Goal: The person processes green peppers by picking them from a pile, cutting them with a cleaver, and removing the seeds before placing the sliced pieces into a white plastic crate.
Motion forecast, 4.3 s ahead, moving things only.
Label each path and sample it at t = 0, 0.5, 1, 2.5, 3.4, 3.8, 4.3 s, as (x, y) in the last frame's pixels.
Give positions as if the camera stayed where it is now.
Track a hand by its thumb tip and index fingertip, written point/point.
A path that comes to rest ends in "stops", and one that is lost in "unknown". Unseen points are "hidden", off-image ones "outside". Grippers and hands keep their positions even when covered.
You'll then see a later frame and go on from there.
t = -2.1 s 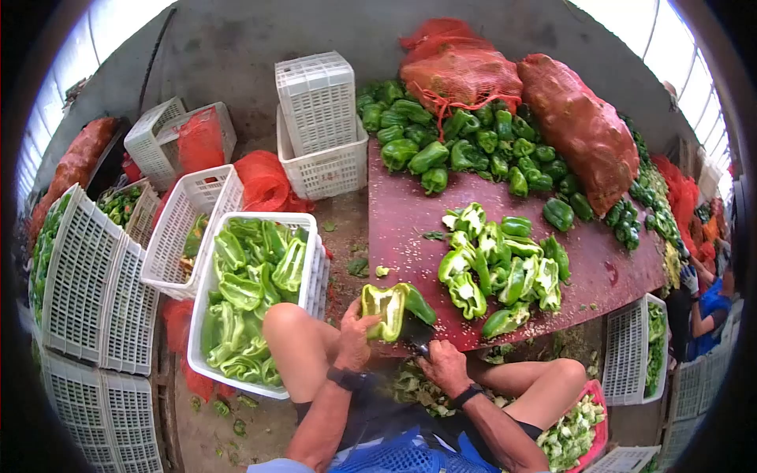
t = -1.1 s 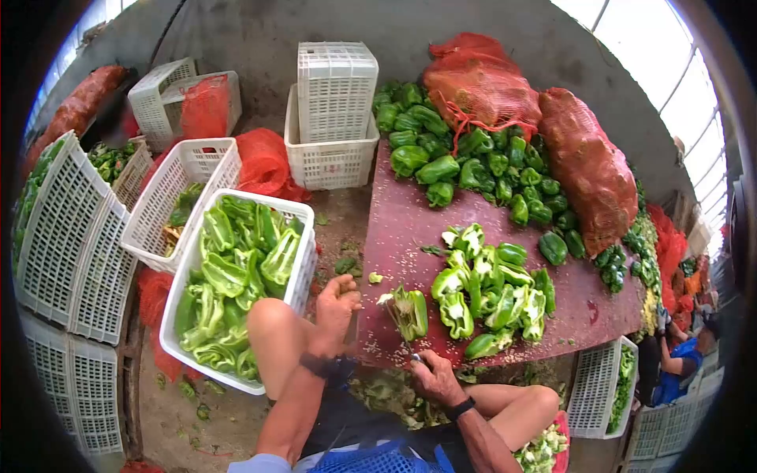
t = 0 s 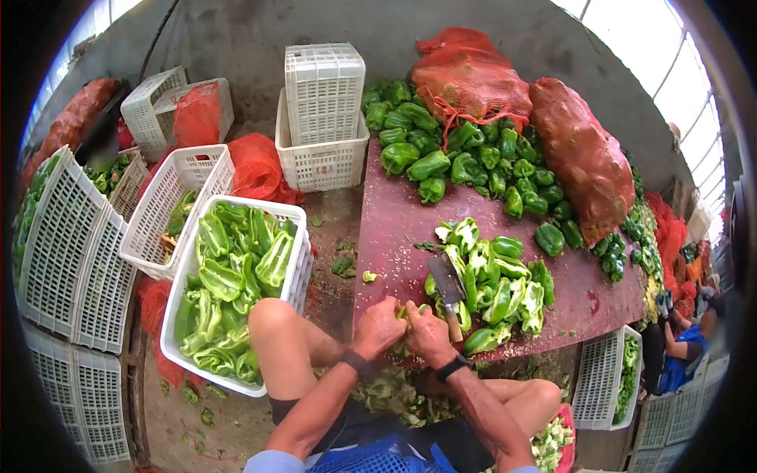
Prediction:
blemished green pepper half: (403, 315) (401, 330) (405, 334) (161, 208) hidden hidden hidden
left hand: (403, 316)/(395, 310) (401, 322)/(402, 312) (401, 323)/(406, 313) (177, 217)/(187, 210) (431, 363)/(429, 358) (435, 377)/(434, 369) (452, 326)/(451, 317)
right hand: (411, 327)/(409, 309) (406, 325)/(415, 303) (418, 328)/(421, 314) (457, 326)/(451, 326) (493, 306)/(505, 308) (506, 301)/(511, 305) (500, 327)/(495, 325)

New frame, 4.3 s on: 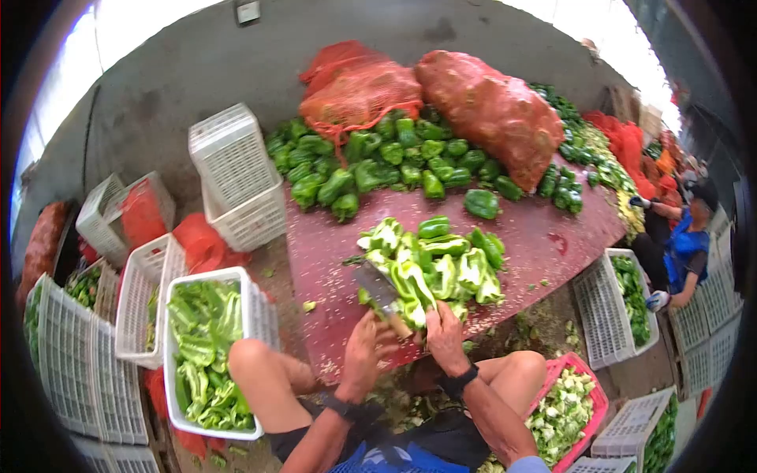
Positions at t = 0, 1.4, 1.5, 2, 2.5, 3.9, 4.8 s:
green pepper half: (413, 292) (353, 355) (351, 355) (332, 348) (352, 353) (348, 354) (232, 400)
left hand: (374, 326)/(379, 317) (340, 343)/(354, 338) (333, 340)/(353, 339) (302, 331)/(325, 321) (355, 365)/(344, 327) (359, 355)/(339, 329) (243, 404)/(224, 388)
right hand: (432, 311)/(429, 310) (356, 392)/(360, 381) (354, 391)/(359, 386) (361, 393)/(368, 390) (362, 377)/(364, 389) (392, 370)/(392, 372) (369, 371)/(370, 371)

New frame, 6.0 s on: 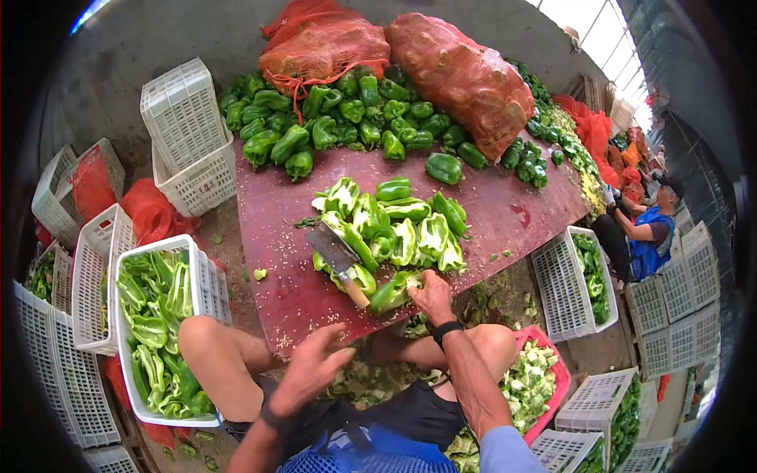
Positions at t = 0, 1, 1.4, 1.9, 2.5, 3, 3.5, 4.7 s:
green pepper half: (395, 292) (381, 324) (353, 355) (346, 361) (338, 359) (337, 340) (313, 332) (156, 404)
left hand: (350, 354)/(342, 329) (363, 329)/(358, 323) (360, 349)/(353, 327) (345, 360)/(338, 319) (330, 365)/(339, 322) (342, 369)/(333, 312) (302, 335)/(296, 301) (162, 410)/(152, 402)
right hand: (410, 287)/(422, 272) (413, 296)/(405, 286) (402, 299)/(396, 286) (346, 350)/(342, 328) (367, 338)/(363, 340) (343, 347)/(352, 340) (349, 399)/(346, 393) (317, 353)/(319, 350)

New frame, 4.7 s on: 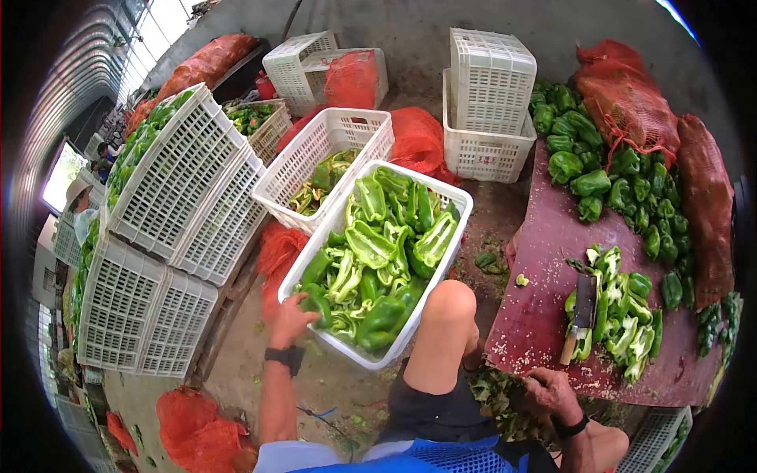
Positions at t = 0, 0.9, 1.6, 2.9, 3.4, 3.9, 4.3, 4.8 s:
green pepper half: hidden (627, 332) (620, 319) (565, 380) (551, 368) (520, 410) (524, 419) (524, 409)
left hand: (319, 315)/(310, 299) (378, 305)/(368, 294) (570, 340)/(565, 338) (562, 381)/(572, 353) (553, 375)/(567, 348) (525, 373)/(540, 386) (546, 392)/(549, 391) (538, 382)/(544, 378)
right hand: (529, 381)/(529, 378) (628, 313)/(627, 317) (625, 347)/(622, 341) (573, 387)/(586, 362) (563, 382)/(558, 369) (576, 388)/(563, 374) (541, 390)/(540, 378) (559, 389)/(556, 389)

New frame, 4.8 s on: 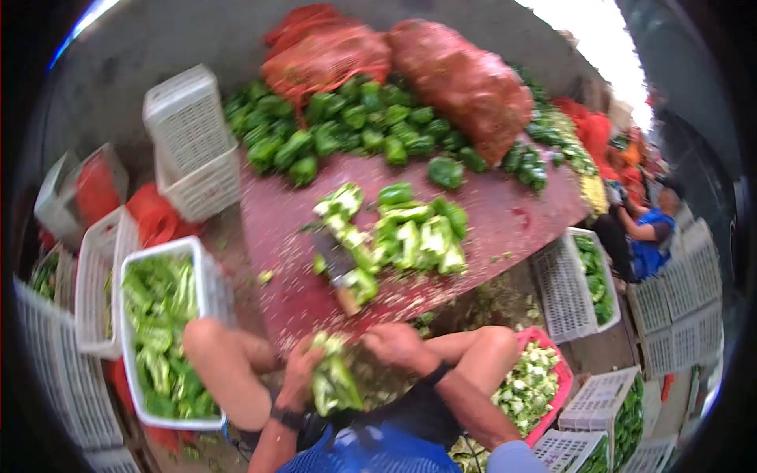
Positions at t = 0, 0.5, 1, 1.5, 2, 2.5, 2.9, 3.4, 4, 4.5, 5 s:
green pepper half: (335, 378) (327, 389) (163, 400) (121, 377) (176, 392) (182, 389) (184, 393) stops
green pepper half: hidden hidden hidden hidden hidden hidden hidden hidden (415, 230) (437, 237) (349, 336)
left hand: (323, 350)/(330, 342) (313, 343)/(322, 349) (123, 387)/(127, 375) (143, 386)/(133, 379) (187, 402)/(167, 384) (194, 394)/(172, 389) (179, 368)/(166, 354) (210, 383)/(200, 367) (190, 389)/(177, 377) (194, 366)/(175, 343) (330, 310)/(352, 301)
right hand: (368, 337)/(369, 337) (328, 329)/(323, 326) (188, 370)/(179, 356) (195, 339)/(198, 345) (216, 331)/(221, 340) (226, 326)/(229, 335) (241, 320)/(244, 329) (255, 314)/(254, 323) (367, 257)/(361, 259) (445, 241)/(449, 248) (361, 323)/(358, 315)

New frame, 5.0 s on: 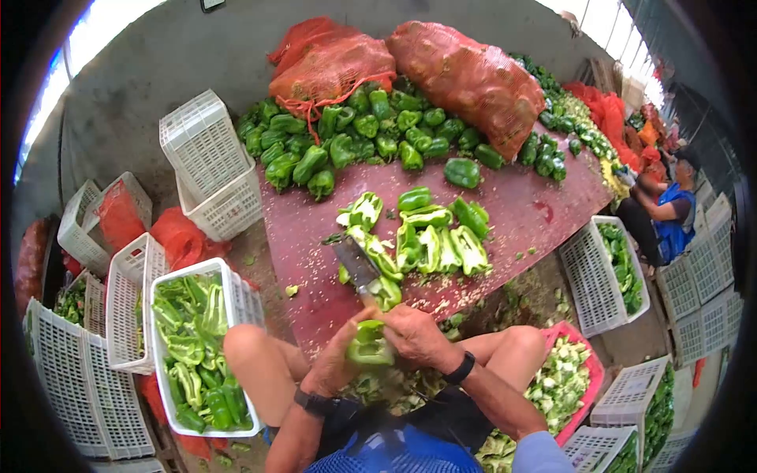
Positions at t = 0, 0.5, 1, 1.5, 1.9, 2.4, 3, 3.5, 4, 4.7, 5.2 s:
green pepper half: (370, 344) (354, 350) (335, 346) (328, 366) (217, 360) (198, 410) (200, 409) hidden hidden (207, 415) (207, 415)
green pepper half: (429, 250) (429, 250) (429, 250) hidden hidden hidden hidden hidden (431, 249) (374, 329) (367, 332)
left hand: (351, 320)/(374, 309) (363, 353)/(359, 327) (323, 349)/(323, 323) (333, 360)/(330, 339) (234, 356)/(224, 335) (194, 405)/(185, 399) (210, 404)/(195, 395) (238, 388)/(228, 379) (223, 388)/(202, 367) (349, 315)/(351, 298) (365, 335)/(369, 320)
right hand: (384, 331)/(381, 323) (359, 353)/(363, 337) (377, 330)/(355, 322) (353, 340)/(345, 358) (262, 377)/(241, 339) (251, 359)/(251, 354) (258, 353)/(260, 354) (292, 339)/(289, 334) (430, 261)/(439, 262) (384, 341)/(383, 336) (374, 342)/(374, 325)

